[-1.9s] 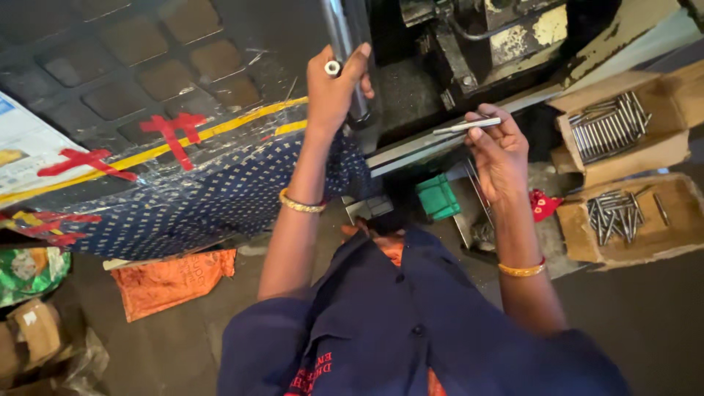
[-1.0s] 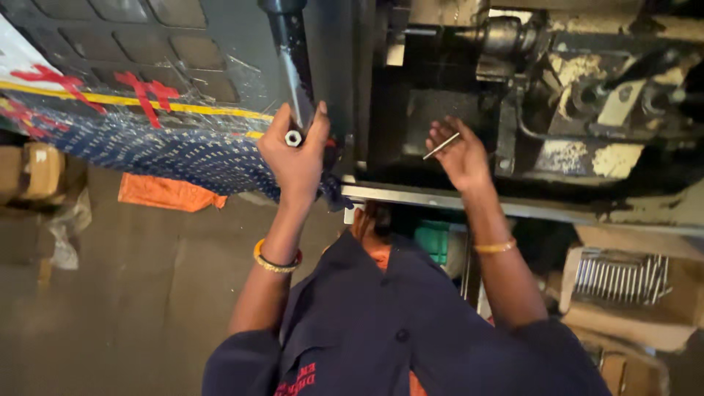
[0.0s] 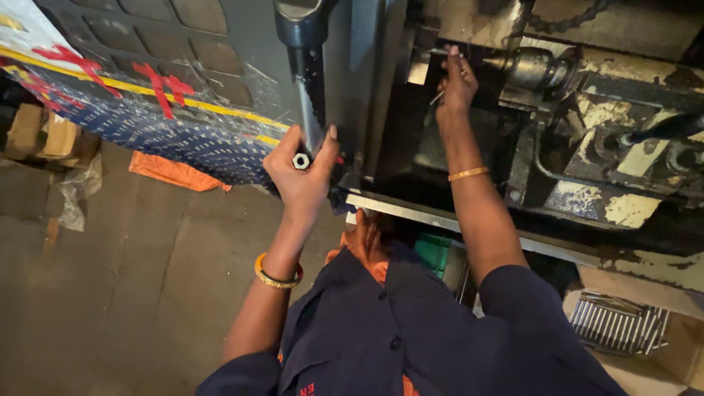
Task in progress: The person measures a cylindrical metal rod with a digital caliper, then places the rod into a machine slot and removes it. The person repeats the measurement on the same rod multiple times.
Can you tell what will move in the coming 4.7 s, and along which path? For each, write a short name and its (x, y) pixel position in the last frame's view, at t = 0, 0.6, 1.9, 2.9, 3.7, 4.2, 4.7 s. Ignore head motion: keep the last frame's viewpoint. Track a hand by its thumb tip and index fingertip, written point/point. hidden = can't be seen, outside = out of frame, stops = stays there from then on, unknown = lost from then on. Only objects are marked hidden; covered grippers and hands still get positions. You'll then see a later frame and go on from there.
grey sliding machine door with handle: (181, 75) (187, 82) (202, 79) (196, 61) (214, 62) (214, 53) (210, 51)
hexagonal metal gauge: (300, 161) (298, 157) (298, 158) (302, 166) (316, 168) (320, 164) (324, 160)
thin steel rod: (438, 97) (440, 117) (493, 212) (478, 38) (510, 34) (506, 25) (493, 34)
thin steel rod: (442, 52) (449, 72) hidden hidden hidden hidden hidden
left hand: (331, 128)/(315, 152) (328, 125)/(316, 145) (327, 126)/(322, 143) (330, 130)/(319, 148) (346, 133)/(337, 150) (350, 131)/(342, 145) (357, 126)/(348, 142)
right hand: (454, 50)/(448, 54) (471, 71)/(461, 73) (461, 188)/(462, 184) (459, 56)/(457, 52) (452, 48)/(451, 48) stops

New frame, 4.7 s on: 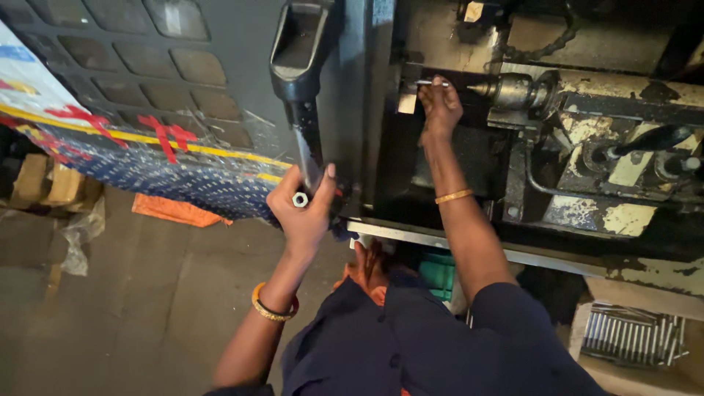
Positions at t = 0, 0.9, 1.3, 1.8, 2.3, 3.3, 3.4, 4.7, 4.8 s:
grey sliding machine door with handle: (187, 108) (223, 114) (238, 114) (235, 127) (198, 123) (193, 129) (194, 129) (401, 168) (419, 167)
hexagonal metal gauge: (300, 199) (348, 186) (340, 180) (307, 182) (285, 175) (273, 162) (272, 163) (587, 198) (615, 199)
thin steel rod: (433, 84) (483, 145) (483, 145) (483, 145) (483, 145) (483, 145) (483, 145) hidden hidden
left hand: (330, 165)/(323, 181) (390, 167)/(374, 184) (384, 164)/(370, 177) (345, 162)/(338, 174) (318, 158)/(312, 172) (302, 143)/(300, 153) (301, 143)/(298, 153) (649, 197)/(618, 196) (683, 202)/(642, 205)
right hand: (436, 79)/(435, 79) (505, 186)/(502, 178) outside outside outside outside outside (494, 303)/(498, 292) (492, 298)/(497, 290)

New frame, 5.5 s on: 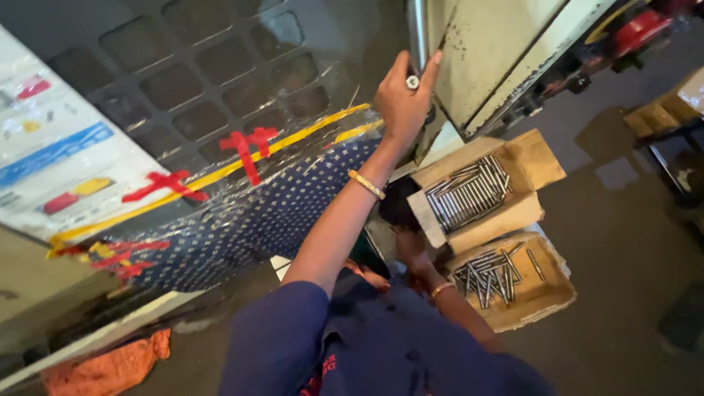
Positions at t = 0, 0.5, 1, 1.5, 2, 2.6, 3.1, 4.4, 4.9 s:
grey sliding machine door with handle: (251, 119) (216, 186) stops
hexagonal metal gauge: (412, 82) (351, 214) (305, 226) (279, 245) (246, 267) (222, 283) (229, 280) (234, 279) (235, 277)
thin steel rod: hidden (405, 259) (388, 241) (313, 268) (266, 298) (250, 298) (240, 308) (261, 301) (268, 296)
left hand: (440, 55)/(416, 72) (345, 189)/(347, 191) (289, 215)/(298, 213) (260, 232)/(269, 235) (228, 256)/(232, 258) (203, 270)/(207, 276) (211, 269)/(213, 274) (216, 268)/(220, 273) (216, 265)/(222, 271)
right hand: (396, 239)/(394, 232) (404, 251)/(400, 245) (391, 253)/(388, 234) (325, 277)/(315, 262) (273, 305)/(267, 293) (258, 292)/(257, 283) (247, 315)/(236, 310) (261, 301)/(268, 293) (274, 305)/(280, 292)

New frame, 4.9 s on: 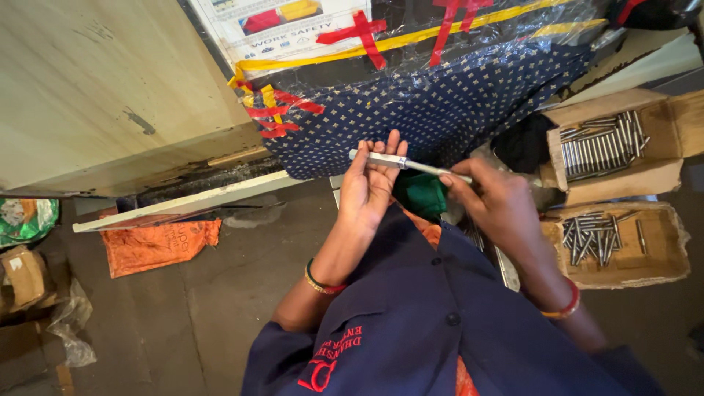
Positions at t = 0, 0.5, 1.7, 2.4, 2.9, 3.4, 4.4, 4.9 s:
hexagonal metal gauge: (378, 158) (381, 159) (383, 154) (385, 147) (409, 145) (425, 147) (447, 147) (451, 141)
thin steel rod: (438, 172) (441, 169) (443, 163) (454, 155) (481, 151) (492, 152) (509, 157) (508, 151)
left hand: (360, 142)/(369, 148) (364, 142)/(372, 148) (366, 138)/(374, 144) (364, 135)/(376, 138) (386, 135)/(397, 135) (403, 136)/(413, 133) (426, 133)/(435, 133) (430, 129)/(439, 125)
right hand: (446, 180)/(454, 170) (445, 181)/(448, 168) (452, 180)/(454, 152) (465, 161)/(465, 148) (489, 160)/(487, 142) (500, 159)/(499, 147) (513, 171)/(518, 145) (516, 152)/(514, 141)

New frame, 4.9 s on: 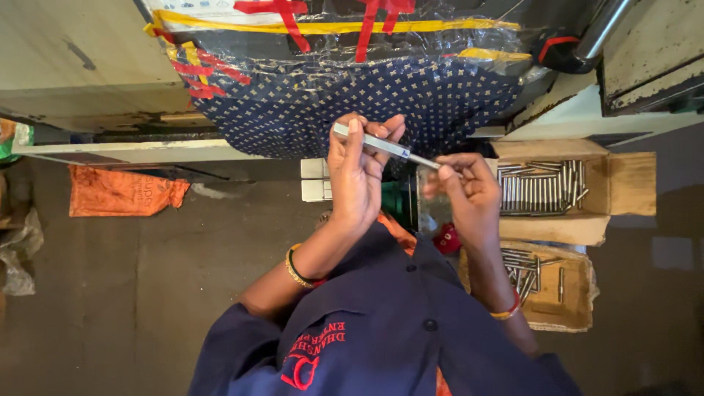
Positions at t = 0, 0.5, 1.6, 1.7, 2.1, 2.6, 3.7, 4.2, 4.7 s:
hexagonal metal gauge: (372, 141) (374, 139) (375, 128) (375, 128) (377, 128) (377, 128) (376, 131) stops
thin steel rod: (435, 165) (438, 165) (441, 155) (441, 153) (439, 153) (441, 152) (438, 155) stops
right hand: (442, 168)/(442, 156) (442, 172)/(445, 157) (447, 168)/(458, 143) (449, 162)/(450, 145) (447, 156)/(448, 143) (444, 164)/(446, 145) (438, 159)/(440, 148) stops

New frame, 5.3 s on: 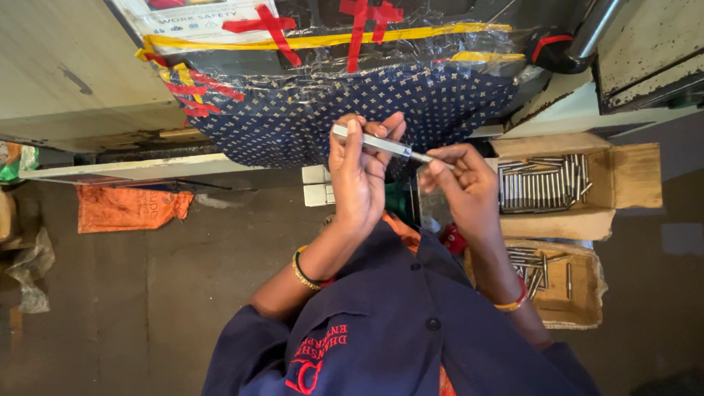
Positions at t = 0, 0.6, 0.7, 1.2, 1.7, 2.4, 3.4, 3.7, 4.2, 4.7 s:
right hand: (434, 165)/(435, 151) (433, 167)/(432, 153) (429, 169)/(430, 158) (427, 171)/(428, 156) (425, 178)/(434, 153) (429, 170)/(432, 152) (425, 166)/(426, 151) (425, 168)/(428, 153) (420, 173)/(432, 148) (423, 167)/(427, 152)

